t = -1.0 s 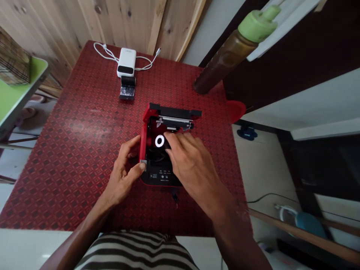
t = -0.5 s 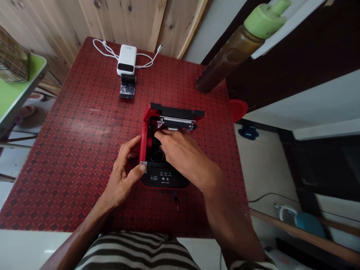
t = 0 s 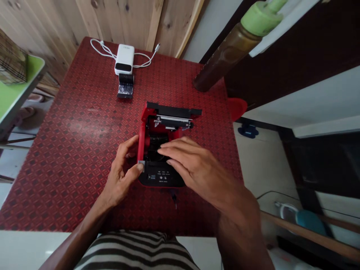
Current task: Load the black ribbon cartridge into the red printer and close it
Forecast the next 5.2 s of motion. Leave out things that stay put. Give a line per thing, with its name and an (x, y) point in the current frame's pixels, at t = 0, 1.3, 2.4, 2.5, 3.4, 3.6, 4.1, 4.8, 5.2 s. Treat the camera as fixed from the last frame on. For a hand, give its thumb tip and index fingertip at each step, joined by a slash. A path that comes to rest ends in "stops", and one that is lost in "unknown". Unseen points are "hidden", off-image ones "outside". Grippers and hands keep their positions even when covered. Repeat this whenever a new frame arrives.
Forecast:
black ribbon roll with white core: (158, 142) (158, 142) (158, 142) (158, 142) (158, 142) (158, 142) (154, 146) (155, 141) (233, 140)
left hand: (143, 161)/(141, 137) (150, 152)/(145, 132) (147, 160)/(145, 133) (147, 159)/(145, 133) (143, 160)/(145, 136) (143, 159)/(144, 135) (126, 154)/(139, 136) (144, 169)/(141, 136) (143, 166)/(141, 136)
right hand: (168, 155)/(156, 158) (174, 167)/(166, 168) (185, 145)/(181, 144) (183, 146)/(178, 146) (183, 143)/(176, 142) (188, 142)/(183, 140) (161, 143)/(154, 146) (164, 139)/(152, 138) (216, 142)/(226, 130)

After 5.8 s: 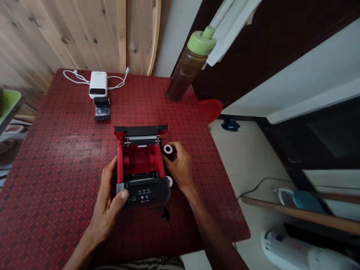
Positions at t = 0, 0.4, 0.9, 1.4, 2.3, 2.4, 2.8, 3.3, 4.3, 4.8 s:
red and black printer with hinged lid: (142, 168) (142, 167) (139, 174) (139, 175) (138, 175) (138, 175) (138, 175) (139, 176) stops
black ribbon roll with white core: (170, 181) (170, 181) (170, 181) (170, 181) (132, 170) (135, 170) (134, 173) (137, 172) stops
left hand: (125, 187)/(119, 157) (126, 186)/(119, 156) (124, 193)/(118, 162) (121, 194)/(115, 162) (124, 198)/(114, 166) (124, 198)/(114, 166) (123, 198)/(114, 165) (100, 154)/(107, 132) (125, 181)/(117, 157) (121, 192)/(116, 164)
right hand: (159, 152)/(164, 149) (179, 168)/(175, 164) (169, 184)/(163, 170) (172, 184)/(166, 172) (141, 169)/(134, 170) (140, 168)/(134, 172) (150, 172)/(127, 169) (151, 184)/(140, 191) (147, 197)/(141, 195) (167, 202)/(169, 184)

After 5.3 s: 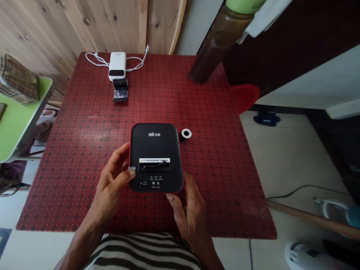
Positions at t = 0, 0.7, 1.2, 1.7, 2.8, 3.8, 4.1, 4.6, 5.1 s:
black ribbon roll with white core: (186, 134) (186, 134) (186, 134) (186, 134) (186, 134) (191, 176) (151, 148) (150, 147) (152, 150)
black ribbon roll with white core: (153, 151) (153, 151) (150, 148) (160, 153) (183, 175) hidden hidden hidden hidden
left hand: (136, 166)/(133, 144) (135, 168)/(133, 144) (127, 160)/(131, 148) (128, 159)/(132, 149) (130, 158)/(131, 149) (132, 159)/(133, 150) (131, 158)/(133, 150) stops
right hand: (170, 190)/(174, 169) (183, 186)/(182, 166) (152, 146)/(146, 149) (165, 156)/(158, 153) (192, 182)/(184, 165) (189, 177)/(181, 163) (162, 151)/(149, 147) (155, 146)/(148, 147) (158, 159)/(149, 166)

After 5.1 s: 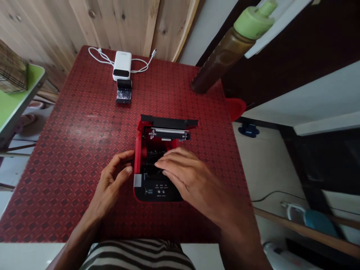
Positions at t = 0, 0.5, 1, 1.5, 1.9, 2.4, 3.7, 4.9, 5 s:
red and black printer with hinged lid: (161, 160) (165, 166) (161, 165) (161, 165) (163, 166) (165, 166) (162, 161) stops
black ribbon roll with white core: (155, 156) (155, 156) hidden hidden hidden hidden (151, 153) (187, 149) (186, 149)
left hand: (134, 163)/(134, 154) (140, 122)/(148, 123) (145, 163)/(138, 142) (141, 163)/(137, 144) (139, 177)/(136, 151) (141, 175)/(137, 151) (130, 163)/(135, 152) stops
right hand: (164, 167)/(155, 174) (176, 181)/(165, 178) (171, 185)/(163, 182) (173, 188)/(168, 180) (184, 202)/(192, 184) (183, 201)/(199, 184) (155, 151)/(146, 150) (183, 155)/(185, 145) (191, 163)/(191, 151)

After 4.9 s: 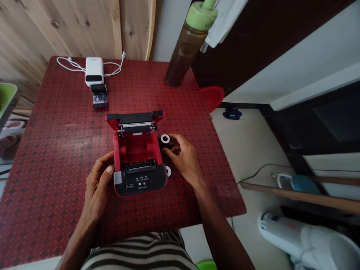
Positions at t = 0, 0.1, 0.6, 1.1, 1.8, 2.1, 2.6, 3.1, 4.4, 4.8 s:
black ribbon roll with white core: (168, 172) (168, 172) (167, 172) (187, 182) (134, 150) (133, 150) (133, 154) stops
left hand: (112, 163)/(116, 153) (112, 163)/(116, 153) (113, 163)/(116, 154) (114, 164)/(117, 154) (114, 164)/(117, 155) (114, 164)/(117, 156) (106, 157)/(110, 147) (105, 115)/(118, 124) (119, 165)/(116, 146) (120, 172)/(117, 151)
right hand: (164, 148)/(165, 138) (172, 153)/(171, 142) (166, 175)/(166, 167) (181, 191)/(176, 175) (143, 151)/(136, 149) (146, 150)/(133, 150) (136, 161)/(129, 168) (152, 178)/(143, 179) (156, 182)/(154, 167) (153, 189)/(163, 167)

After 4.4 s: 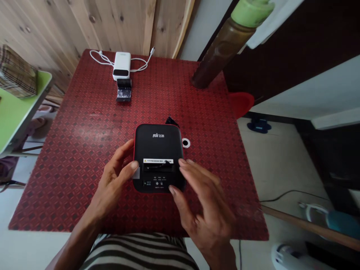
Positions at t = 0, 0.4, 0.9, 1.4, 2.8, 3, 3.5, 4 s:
black ribbon roll with white core: (155, 152) (155, 152) (155, 152) (155, 152) (209, 171) (185, 178) stops
left hand: (138, 160)/(136, 141) (139, 167)/(136, 145) (140, 165)/(137, 146) (129, 162)/(134, 147) (130, 156)/(134, 148) stops
right hand: (175, 184)/(177, 168) (167, 190)/(181, 169) (168, 189)/(181, 170) (190, 175)/(184, 163) (197, 170)/(204, 168) (182, 179)/(182, 173) (194, 183)/(189, 166) (179, 144)/(183, 140)

